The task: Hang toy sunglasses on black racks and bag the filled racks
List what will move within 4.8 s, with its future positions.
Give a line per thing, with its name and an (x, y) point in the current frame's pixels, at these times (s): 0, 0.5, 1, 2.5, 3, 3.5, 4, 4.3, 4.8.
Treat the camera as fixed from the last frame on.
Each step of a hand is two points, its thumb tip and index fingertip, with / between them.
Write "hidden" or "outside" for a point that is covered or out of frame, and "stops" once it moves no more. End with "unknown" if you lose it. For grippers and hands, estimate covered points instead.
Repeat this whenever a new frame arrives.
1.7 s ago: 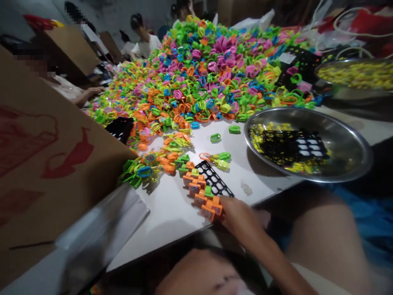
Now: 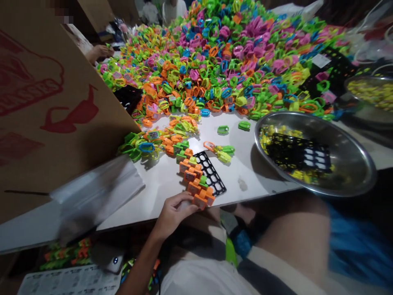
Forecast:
green toy with candy stick: (227, 150) (227, 150) (227, 150) (215, 182) (216, 180) (215, 158) (204, 158) (203, 155) (201, 155)
left hand: (197, 206)/(196, 201) (172, 170)/(173, 169) (193, 161)/(190, 153) (192, 163)/(193, 160) (191, 158)/(193, 163) (193, 164)/(193, 166) (192, 160)/(189, 163) (192, 163)/(190, 161) (190, 164)/(187, 163)

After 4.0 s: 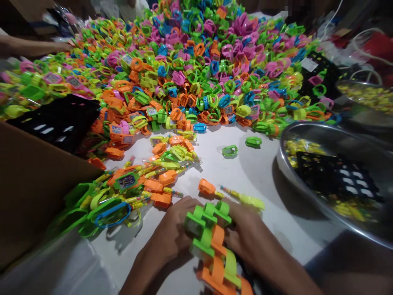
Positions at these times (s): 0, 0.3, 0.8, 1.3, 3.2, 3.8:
black rack filled with colorful toys: (218, 252) (220, 259) (221, 266) (218, 265) (228, 294) (227, 287)
green toy with candy stick: (222, 213) (220, 207) (218, 210) (214, 210) (213, 208) (209, 206)
orange toy with candy stick: (208, 188) (208, 188) (220, 180) (245, 229) (222, 231) (218, 227)
yellow toy with candy stick: (250, 202) (250, 202) (250, 202) (250, 202) (256, 265) (250, 258)
left hand: (205, 224)/(200, 231) (207, 232)/(202, 228) (206, 238)/(198, 233) (205, 233)/(202, 229) (210, 259)/(200, 226) (207, 232)/(197, 217)
right hand: (216, 222)/(220, 227) (221, 216)/(214, 214) (223, 197)/(226, 204) (223, 240)/(224, 236) (272, 279)/(270, 281) (235, 263)/(243, 266)

